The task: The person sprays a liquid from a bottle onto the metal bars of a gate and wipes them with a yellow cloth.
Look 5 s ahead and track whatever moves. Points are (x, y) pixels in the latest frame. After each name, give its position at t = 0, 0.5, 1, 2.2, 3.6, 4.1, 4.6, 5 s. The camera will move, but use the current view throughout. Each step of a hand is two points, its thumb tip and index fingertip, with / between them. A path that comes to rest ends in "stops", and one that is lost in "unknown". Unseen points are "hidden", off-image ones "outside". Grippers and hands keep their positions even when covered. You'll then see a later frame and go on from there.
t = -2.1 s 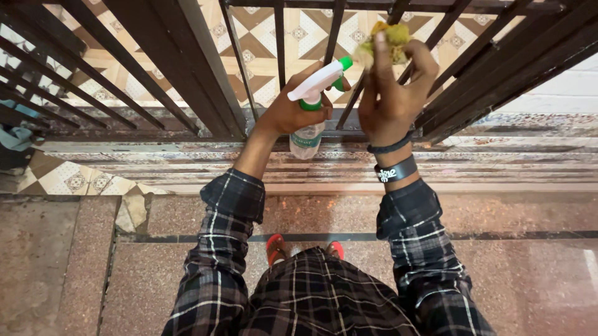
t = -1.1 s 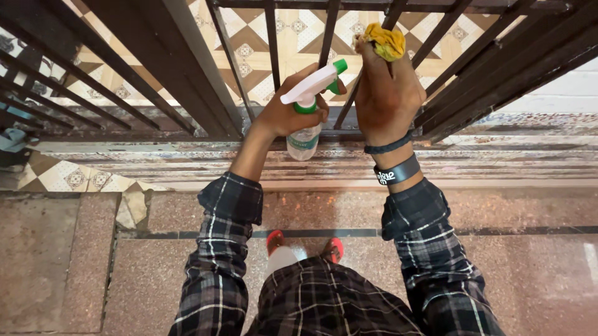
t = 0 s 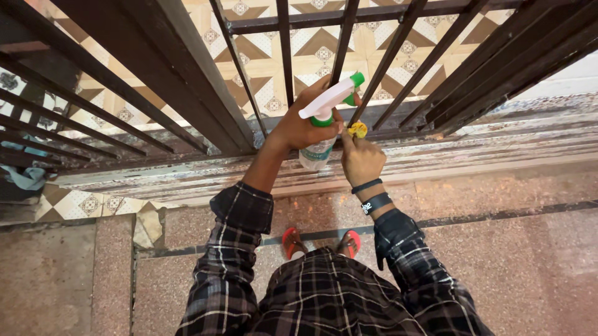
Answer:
clear spray bottle with white and green trigger head: (320, 123) (311, 124) (308, 126) (311, 126) (310, 126) (309, 128) stops
crumpled yellow cloth: (357, 131) (354, 136) (349, 125) (370, 78) (342, 137) (363, 119) (355, 106) (394, 123)
left hand: (337, 130)/(352, 100) (331, 130)/(342, 83) (328, 130)/(338, 82) (329, 131)/(340, 84) (330, 131)/(342, 93) (329, 132)/(339, 87) stops
right hand: (349, 142)/(343, 129) (348, 147)/(345, 140) (345, 133)/(352, 117) (375, 76)/(384, 71) (334, 137)/(348, 138) (356, 120)/(371, 113) (358, 98)/(363, 108) (394, 129)/(407, 110)

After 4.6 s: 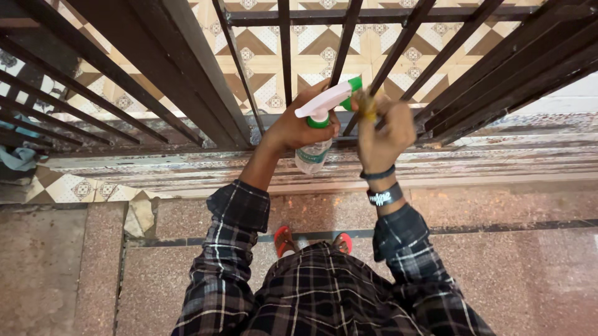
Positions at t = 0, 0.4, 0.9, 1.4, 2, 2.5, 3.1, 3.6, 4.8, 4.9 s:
crumpled yellow cloth: (366, 107) (404, 126) (421, 74) (408, 85) (374, 129) (376, 138) (447, 49) (373, 129) (379, 129) (404, 95)
right hand: (369, 99)/(374, 110) (403, 133)/(418, 114) (415, 83)/(444, 63) (411, 92)/(431, 73) (376, 134)/(381, 119) (384, 140)/(392, 127) (473, 53)/(475, 51) (383, 134)/(383, 132) (391, 129)/(393, 130) (418, 97)/(419, 105)

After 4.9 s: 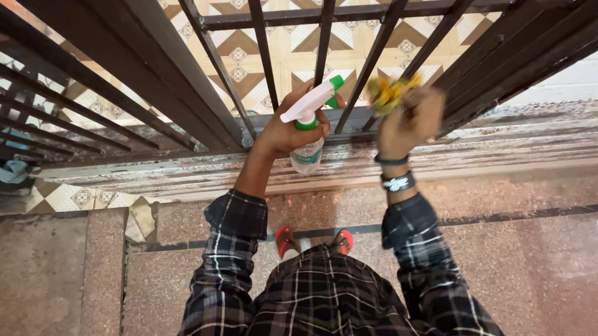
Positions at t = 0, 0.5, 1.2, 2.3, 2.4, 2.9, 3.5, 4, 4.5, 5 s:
crumpled yellow cloth: (390, 92) (377, 109) (423, 49) (431, 49) (424, 59) (364, 128) (409, 68) (360, 137) (480, 53) (479, 38)
right hand: (403, 94)/(405, 102) (392, 110)/(394, 117) (434, 59)/(433, 67) (441, 59)/(446, 65) (431, 57)/(437, 70) (373, 132)/(375, 132) (419, 74)/(424, 76) (369, 142)/(372, 143) (493, 60)/(502, 43) (491, 41)/(514, 13)

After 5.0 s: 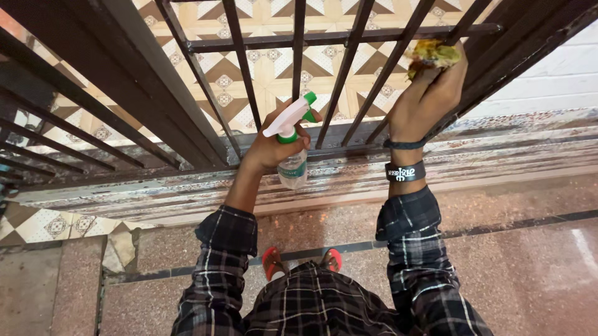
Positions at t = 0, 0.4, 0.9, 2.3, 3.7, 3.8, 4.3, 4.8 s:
crumpled yellow cloth: (432, 55) (402, 100) (372, 136) (437, 55) (417, 72) (408, 84) (374, 128) (431, 109)
right hand: (441, 58)/(458, 35) (400, 105)/(409, 90) (380, 144)/(382, 126) (460, 52)/(462, 53) (428, 86)/(454, 60) (416, 97)/(437, 70) (375, 142)/(379, 132) (431, 111)/(441, 98)

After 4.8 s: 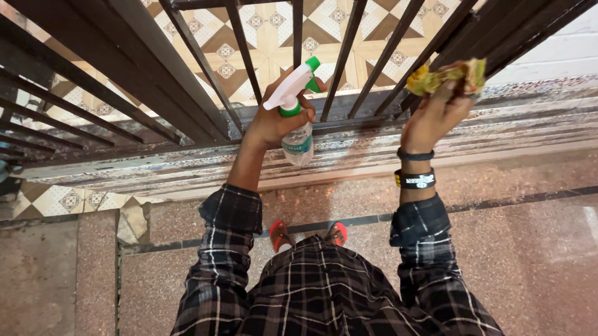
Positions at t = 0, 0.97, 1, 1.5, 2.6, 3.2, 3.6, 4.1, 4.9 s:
crumpled yellow cloth: (446, 78) (379, 107) (383, 105) (454, 2) (410, 75) (408, 65) (382, 102) (430, 37) (380, 96)
left hand: (310, 116)/(316, 72) (308, 115)/(312, 71) (309, 115)/(312, 71) (308, 114)/(310, 75) (305, 115)/(312, 76) (304, 114)/(310, 71) (307, 110)/(313, 75) (310, 114)/(310, 74) (316, 116)/(318, 94)
right hand: (446, 80)/(458, 65) (384, 110)/(392, 97) (384, 110)/(393, 95) (462, 9)/outside (416, 84)/(418, 79) (407, 68)/(412, 72) (380, 105)/(386, 108) (426, 34)/(436, 39) (374, 97)/(387, 99)

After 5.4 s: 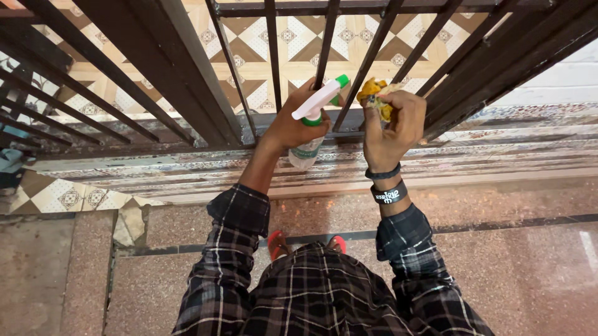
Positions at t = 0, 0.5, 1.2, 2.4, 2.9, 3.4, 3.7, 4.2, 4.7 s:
clear spray bottle with white and green trigger head: (310, 124) (309, 124) (310, 125) (310, 128) (309, 126) (310, 129) (310, 130) (312, 118) (310, 87)
crumpled yellow cloth: (376, 97) (379, 39) (354, 106) (393, 35) (342, 129) (400, 25) (356, 107) (347, 123) outside
left hand: (329, 125)/(339, 102) (329, 127)/(335, 87) (329, 128)/(334, 85) (327, 131)/(337, 90) (327, 130)/(334, 87) (330, 132)/(338, 90) (329, 134)/(339, 97) (330, 108)/(342, 63) (323, 93)/(348, 39)
right hand: (370, 102)/(384, 100) (374, 48)/(384, 42) (350, 113)/(355, 115) (390, 44)/(401, 52) (340, 133)/(346, 134) (394, 38)/(405, 39) (350, 109)/(360, 113) (344, 130)/(353, 126) (412, 22)/(428, 14)

